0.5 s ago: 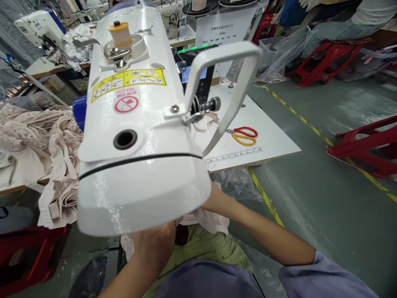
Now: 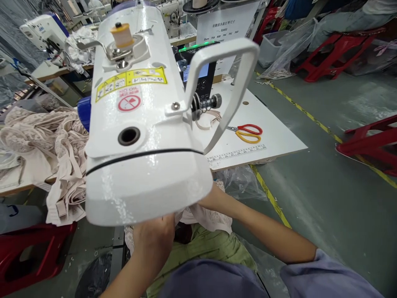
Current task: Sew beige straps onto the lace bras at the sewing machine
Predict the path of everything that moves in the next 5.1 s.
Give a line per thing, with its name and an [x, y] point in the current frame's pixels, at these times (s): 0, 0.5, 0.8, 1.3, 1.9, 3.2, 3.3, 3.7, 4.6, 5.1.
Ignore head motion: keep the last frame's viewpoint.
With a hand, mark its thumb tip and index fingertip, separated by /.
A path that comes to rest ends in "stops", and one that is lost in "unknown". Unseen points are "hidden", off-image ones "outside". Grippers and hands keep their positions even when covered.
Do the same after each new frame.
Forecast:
red and yellow scissors: [246, 132] [246, 132] [246, 132] [246, 132] [246, 132] [246, 132] [246, 132] [242, 142] [211, 245] [195, 249]
beige lace bra: [202, 218] [197, 217] [198, 229] [156, 280] [175, 258] [197, 244] [198, 240] [195, 247] [186, 256] [180, 255]
left hand: [170, 210]/[173, 199] [166, 212]/[168, 202] [179, 229]/[182, 227] [130, 246]/[139, 245] [158, 230]/[162, 231] [173, 221]/[173, 232] [171, 220]/[169, 232] [174, 223]/[178, 230] [169, 224]/[172, 235] [170, 226]/[174, 234]
right hand: [183, 189]/[172, 182] [185, 190]/[179, 176] [192, 225]/[196, 229] [139, 238]/[137, 232] [168, 240]/[166, 233] [195, 203]/[189, 201] [224, 164]/[216, 159] [246, 149]/[244, 142] [214, 246]/[204, 230] [198, 251]/[190, 231]

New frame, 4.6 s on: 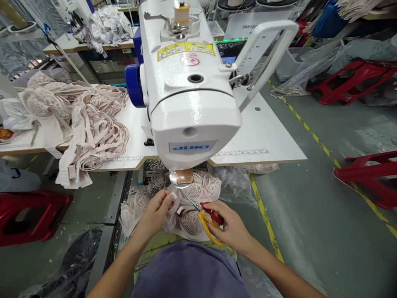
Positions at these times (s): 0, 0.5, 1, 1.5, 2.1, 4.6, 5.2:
red and yellow scissors: [207, 217] [192, 216] [195, 217] [233, 183] [243, 136] stops
beige lace bra: [183, 221] [178, 220] [180, 217] [186, 215] [188, 215] [202, 204] [202, 205]
left hand: [172, 194]/[173, 205] [173, 195]/[175, 204] [173, 193]/[173, 202] [163, 193]/[163, 187] [181, 202]/[176, 209] [181, 182]/[185, 181] [181, 183]/[184, 181]
right hand: [207, 221]/[201, 207] [193, 223]/[188, 205] [196, 220]/[191, 205] [229, 180]/[230, 174] [198, 231]/[188, 207] [193, 169]/[184, 165] [195, 165]/[187, 163]

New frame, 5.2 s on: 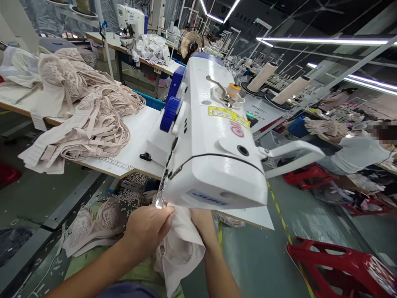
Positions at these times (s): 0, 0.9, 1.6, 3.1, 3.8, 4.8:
beige lace bra: [180, 247] [157, 273] [154, 279] [142, 267] [182, 278] [164, 269]
short beige strap piece: hidden hidden hidden hidden [219, 155] [215, 197]
left hand: [169, 215]/[171, 213] [150, 247]/[150, 253] [143, 250]/[148, 251] [119, 240]/[118, 242] [186, 264]/[182, 266] [165, 237]/[160, 243]
right hand: [184, 199]/[177, 193] [160, 294]/[156, 297] [154, 297]/outside [171, 266]/[172, 271] [216, 165]/[218, 162] [203, 232]/[197, 230]

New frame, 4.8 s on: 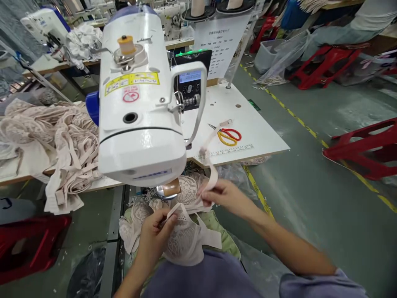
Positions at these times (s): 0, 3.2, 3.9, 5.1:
beige lace bra: [185, 238] [180, 209] [182, 203] [188, 199]
short beige strap piece: [208, 157] [211, 139] stops
left hand: [175, 215]/[177, 220] [170, 193]/[173, 190] [168, 197]/[171, 195] [179, 202]/[177, 184]
right hand: [202, 195]/[199, 196] [170, 167]/[171, 167] [170, 166]/[173, 165] [173, 164]/[177, 165]

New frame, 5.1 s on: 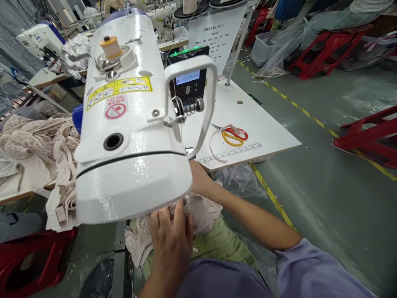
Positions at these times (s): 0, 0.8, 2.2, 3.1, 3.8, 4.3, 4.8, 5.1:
beige lace bra: [195, 212] [199, 209] [185, 213] [163, 282] outside outside outside [217, 288]
left hand: [185, 215]/[182, 196] [187, 214]/[183, 193] [176, 211]/[156, 200] [31, 259]/[29, 264] [101, 292]/[113, 286] outside [194, 285]/[198, 288] [198, 277]/[202, 282]
right hand: [176, 173]/[180, 175] [174, 171]/[175, 171] [185, 210]/[185, 191] unknown

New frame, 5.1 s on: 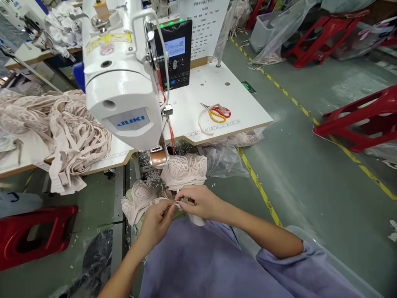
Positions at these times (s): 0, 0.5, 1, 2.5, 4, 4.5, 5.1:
beige lace bra: [188, 212] [187, 210] [168, 195] [156, 187] [159, 186] [158, 185] [156, 184]
left hand: [175, 206]/[179, 211] [175, 202]/[170, 212] [172, 203]/[177, 198] [163, 186]/[166, 187] [167, 192]/[168, 194] [165, 189]/[167, 195] [162, 186]/[166, 191]
right hand: [181, 203]/[177, 205] [177, 200]/[179, 203] [172, 181]/[172, 185] [165, 185]/[166, 189] [172, 191]/[173, 192] [170, 190]/[171, 191] [171, 186]/[168, 188]

